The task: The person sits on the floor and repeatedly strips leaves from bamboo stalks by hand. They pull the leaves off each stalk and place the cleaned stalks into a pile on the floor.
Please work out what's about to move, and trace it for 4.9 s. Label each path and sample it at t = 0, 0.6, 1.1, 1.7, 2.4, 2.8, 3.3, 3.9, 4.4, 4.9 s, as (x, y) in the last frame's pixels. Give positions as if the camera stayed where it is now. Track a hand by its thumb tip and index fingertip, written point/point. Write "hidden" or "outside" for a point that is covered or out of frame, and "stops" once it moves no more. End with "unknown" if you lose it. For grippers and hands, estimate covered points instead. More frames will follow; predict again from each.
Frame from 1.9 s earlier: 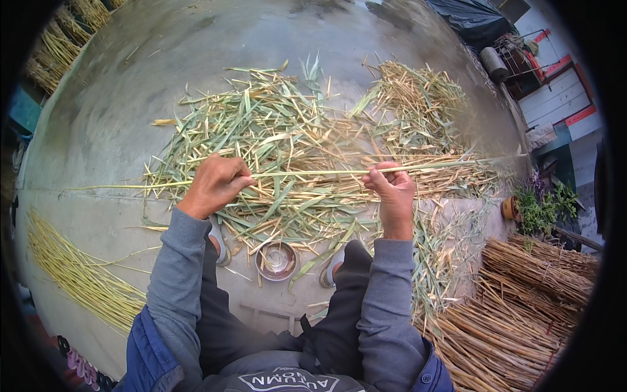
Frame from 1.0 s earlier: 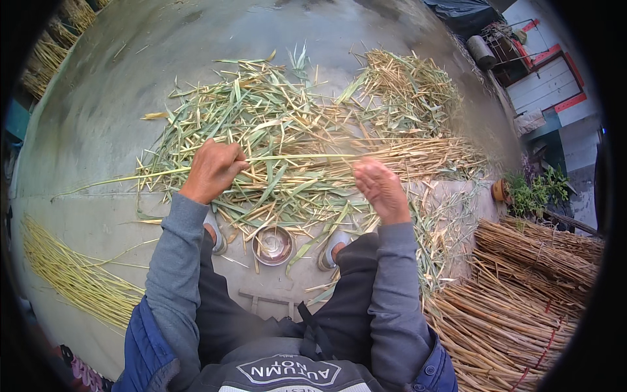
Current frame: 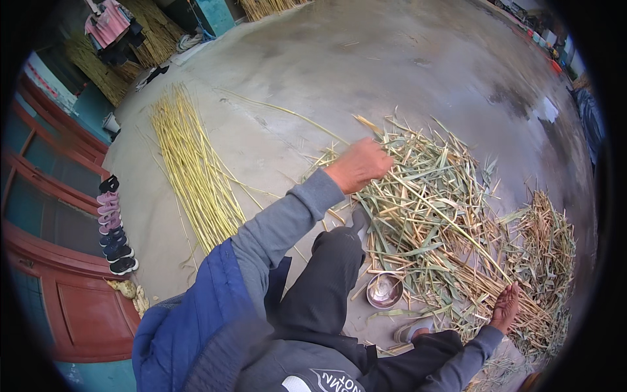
thin yellow-green bamboo stalk: (377, 165) (225, 211) hidden hidden hidden hidden hidden hidden hidden hidden
long bamboo stalk with tan sheaths: hidden hidden hidden hidden hidden (491, 248) (512, 245) (530, 246) (508, 247) (490, 244)
handful of loose leaves and husks: hidden hidden hidden (473, 259) (452, 184) (448, 167) hidden hidden hidden hidden
left hand: (375, 166)/(377, 167) (233, 224)/(234, 224) (313, 196)/(320, 184) (408, 264)/(420, 252) (413, 264)/(423, 251) (416, 265)/(423, 253) (415, 267)/(426, 254) (439, 252)/(452, 240) (484, 235)/(486, 225) (465, 223)/(459, 215)
right hand: (516, 285)/(515, 283) (417, 234)/(425, 216) outside/(441, 356) (463, 274)/(469, 274) (443, 194)/(437, 197) (467, 233)/(466, 233) (493, 229)/(493, 230) (526, 238)/(523, 238) (498, 233)/(492, 237) (499, 247)/(490, 250)

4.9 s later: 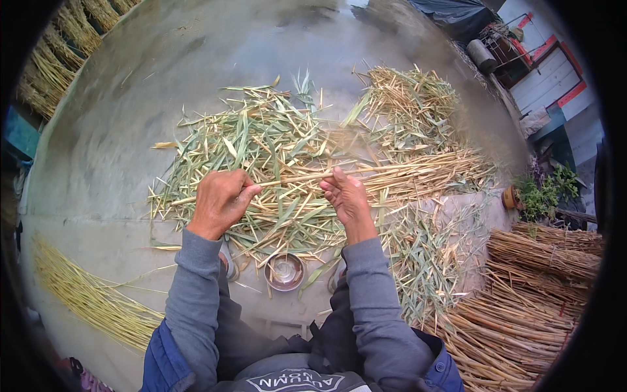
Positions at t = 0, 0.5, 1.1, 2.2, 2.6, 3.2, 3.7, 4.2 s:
long bamboo stalk with tan sheaths: (318, 176) (314, 182) (304, 175) (287, 163) (287, 177) (286, 180) (295, 183) (289, 183)
left hand: (262, 189)/(249, 188) (271, 187)/(264, 184) (238, 187)/(229, 185) (267, 179)/(256, 180) (246, 191)/(230, 193) (226, 199)/(209, 198) (213, 216)/(197, 207) (279, 191)/(270, 189)
right hand: (339, 165)/(333, 174) (321, 182)/(317, 194) (362, 167)/(357, 173) (338, 174)/(328, 183) (352, 165)/(346, 170) (373, 161)/(362, 160) (377, 151)/(371, 156) (313, 170)/(304, 175)

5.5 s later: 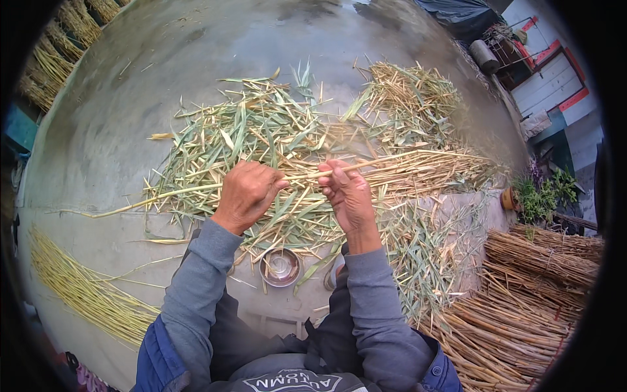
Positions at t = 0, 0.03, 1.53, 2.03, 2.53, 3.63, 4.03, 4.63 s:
long bamboo stalk with tan sheaths: (304, 176) (305, 176) (308, 179) (320, 176) (323, 178) (315, 184) stops
left hand: (282, 186)/(273, 180) (286, 187)/(277, 181) (285, 191)/(279, 184) (279, 190)/(274, 187) (265, 194)/(258, 190) (295, 181)/(285, 175) (296, 193)/(290, 187) (206, 148)/(199, 149)
right hand: (339, 168)/(329, 165) (342, 167)/(333, 164) (327, 179)/(321, 168) (372, 173)/(367, 163) (368, 167)/(368, 165) (349, 175)/(348, 176) (335, 183)/(334, 181) (341, 181)/(342, 177)

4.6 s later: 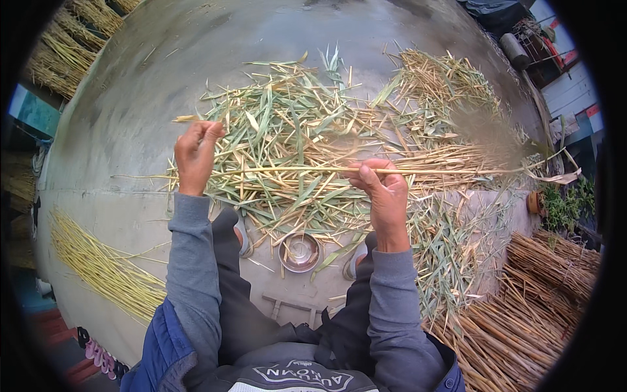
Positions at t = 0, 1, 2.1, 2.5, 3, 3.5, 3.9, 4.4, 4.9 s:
long bamboo stalk with tan sheaths: (338, 170) (324, 184) (324, 156) (334, 160) (315, 158) (314, 167) (310, 164) (314, 163) (325, 171)
dry tan bamboo leaf: hidden hidden hidden (532, 190) (488, 164) (496, 163) (497, 166) (501, 168) hidden
left hand: (225, 127)/(218, 129) (286, 167)/(286, 171) (258, 128)/(254, 127) (305, 164)/(302, 152) (275, 169)/(269, 154) (294, 152)/(290, 151) (252, 146)/(243, 139) (291, 171)/(289, 164) (274, 155)/(271, 156)
right hand: (364, 166)/(365, 162) (370, 180)/(379, 176) (388, 156)/(389, 152) (357, 158)/(359, 153) (370, 154)/(366, 155) (346, 159)/(343, 159) (364, 155)/(361, 156) (370, 155)/(366, 154) (369, 160)/(367, 160)

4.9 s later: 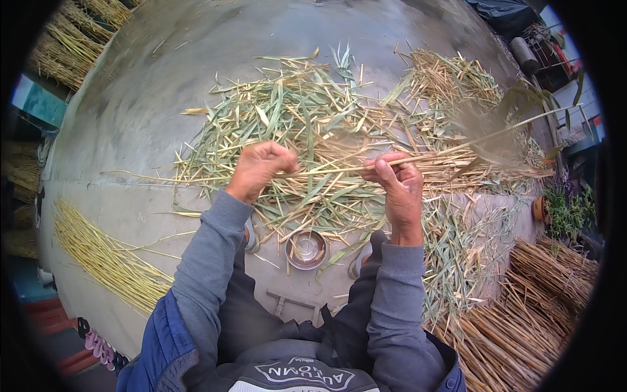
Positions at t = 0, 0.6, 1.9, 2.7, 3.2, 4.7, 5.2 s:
long bamboo stalk with tan sheaths: (338, 170) (342, 162) (348, 162) (343, 160) (342, 166) (345, 190) (342, 165)
dry tan bamboo leaf: hidden hidden (491, 162) (466, 122) hidden hidden hidden
left hand: (286, 152)/(283, 153) (297, 164)/(294, 165) (293, 166)/(288, 161) (312, 169)/(306, 165) (312, 169)/(305, 164) (293, 139)/(291, 140) (321, 168)/(316, 156)
right hand: (383, 160)/(381, 160) (398, 155)/(394, 155) (433, 155)/(423, 159) (408, 177)/(400, 171) (391, 171)/(381, 171) (380, 185)/(382, 180) (390, 162)/(386, 160)

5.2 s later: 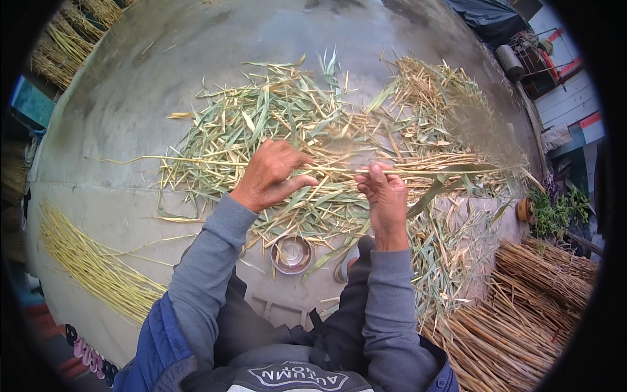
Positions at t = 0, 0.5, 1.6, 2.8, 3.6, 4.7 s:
long bamboo stalk with tan sheaths: (328, 170) (335, 174) (327, 151) (338, 186) (332, 171) (332, 175)
left hand: (308, 173)/(303, 161) (323, 168)/(314, 159) (289, 159)/(284, 154) (277, 145)/(272, 144) (304, 176)/(298, 172) (326, 180)/(325, 173)
right hand: (374, 167)/(371, 165) (359, 167)/(353, 165) (408, 187)/(414, 194) (402, 172)/(397, 168) (398, 165)/(395, 162) (368, 170)/(361, 174)

